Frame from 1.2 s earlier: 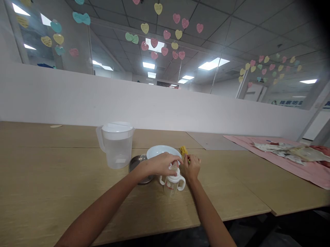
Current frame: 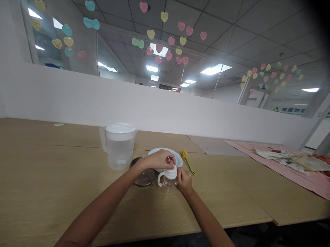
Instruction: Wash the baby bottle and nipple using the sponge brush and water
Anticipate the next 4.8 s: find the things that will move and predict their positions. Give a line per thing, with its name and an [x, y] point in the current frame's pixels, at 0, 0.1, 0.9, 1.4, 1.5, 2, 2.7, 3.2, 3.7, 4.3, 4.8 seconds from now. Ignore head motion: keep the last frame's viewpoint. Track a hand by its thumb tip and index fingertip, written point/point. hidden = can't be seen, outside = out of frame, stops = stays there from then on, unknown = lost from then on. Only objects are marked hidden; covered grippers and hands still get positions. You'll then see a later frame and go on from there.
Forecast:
left hand: [174, 168]/[176, 166] [173, 169]/[180, 164] [174, 169]/[183, 157] [174, 169]/[180, 161] [174, 169]/[180, 162] [176, 172]/[177, 163] [176, 171]/[179, 160] [176, 172]/[179, 158] [173, 171]/[178, 157] [174, 169]/[176, 168] [176, 166]/[175, 169]

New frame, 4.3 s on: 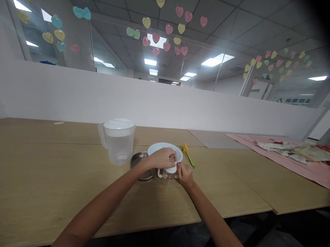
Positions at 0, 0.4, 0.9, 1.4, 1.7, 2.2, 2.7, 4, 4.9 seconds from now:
clear bottle cap: [144, 156] [144, 156] [144, 156] [144, 156] [144, 158] [167, 149] [172, 159] stops
left hand: [174, 164]/[176, 162] [176, 160]/[175, 163] [152, 145]/[149, 149] [149, 150]/[147, 148] [148, 156]/[151, 152] [169, 150]/[170, 143] [174, 163]/[176, 155] [171, 166]/[175, 155] [162, 136]/[162, 129]

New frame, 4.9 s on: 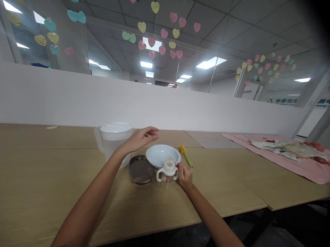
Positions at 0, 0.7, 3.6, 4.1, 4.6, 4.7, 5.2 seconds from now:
clear bottle cap: [170, 161] [173, 164] [158, 155] stops
left hand: [160, 138]/[160, 131] [170, 168]/[179, 161] [188, 182]/[188, 172] [171, 170]/[169, 163] [175, 177]/[168, 158] [175, 178]/[167, 158] [173, 179]/[168, 159]
right hand: [180, 165]/[176, 169] [177, 165]/[178, 176] [177, 166]/[177, 177] [177, 166]/[177, 176] [178, 166]/[174, 168] [178, 166]/[175, 164] [171, 170]/[170, 165]

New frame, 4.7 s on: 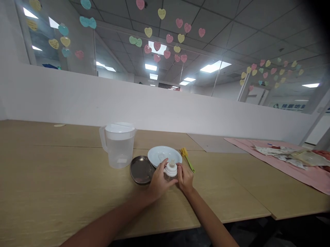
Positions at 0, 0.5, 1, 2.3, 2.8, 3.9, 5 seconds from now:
white bottle collar with nipple: [172, 167] [172, 168] [170, 165] [179, 146] [174, 150] [177, 152] [174, 156]
left hand: [176, 180]/[168, 160] [174, 181]/[169, 161] [171, 179]/[165, 158] [171, 178]/[167, 160] [171, 178]/[168, 160] [172, 178]/[169, 161] [134, 148]/[116, 142]
right hand: [179, 169]/[176, 166] [171, 172]/[171, 167] [172, 170]/[166, 160] [180, 145]/[181, 143] [172, 149]/[171, 145] [178, 146]/[176, 150] [174, 148]/[174, 152]

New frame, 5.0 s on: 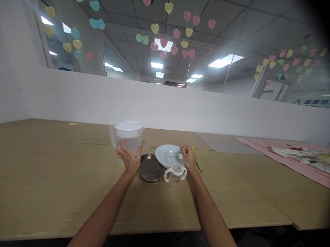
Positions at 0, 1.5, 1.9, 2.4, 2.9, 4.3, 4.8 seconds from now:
white bottle collar with nipple: [181, 155] [173, 160] stops
translucent water pitcher: [128, 143] [146, 141] stops
left hand: [141, 146]/[124, 139] [149, 153]/[140, 140] [149, 154]/[143, 140] [149, 154]/[146, 142] [149, 154]/[145, 142] [149, 154]/[146, 142] [149, 154]/[139, 141]
right hand: [181, 147]/[181, 151] [191, 152]/[188, 155] [190, 154]/[188, 157] stops

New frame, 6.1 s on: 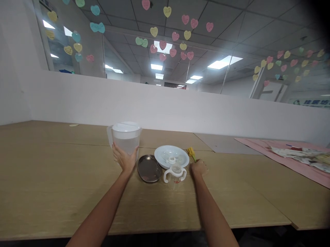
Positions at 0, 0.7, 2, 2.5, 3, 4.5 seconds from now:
yellow sponge brush with green handle: [193, 156] [196, 155] [183, 144] [185, 142] [182, 143] [180, 144]
clear bottle straw with white weight: hidden hidden [170, 138] [171, 134] [169, 137] [147, 155]
left hand: [138, 146]/[114, 142] [173, 154]/[176, 153] [170, 138]/[172, 134] [169, 137]/[169, 134] [169, 136]/[169, 137] [152, 146]/[152, 145]
right hand: [194, 164]/[196, 161] [197, 162]/[199, 159] [191, 154]/[189, 151] [192, 153]/[190, 151] [190, 154]/[188, 151] [190, 154]/[187, 152]

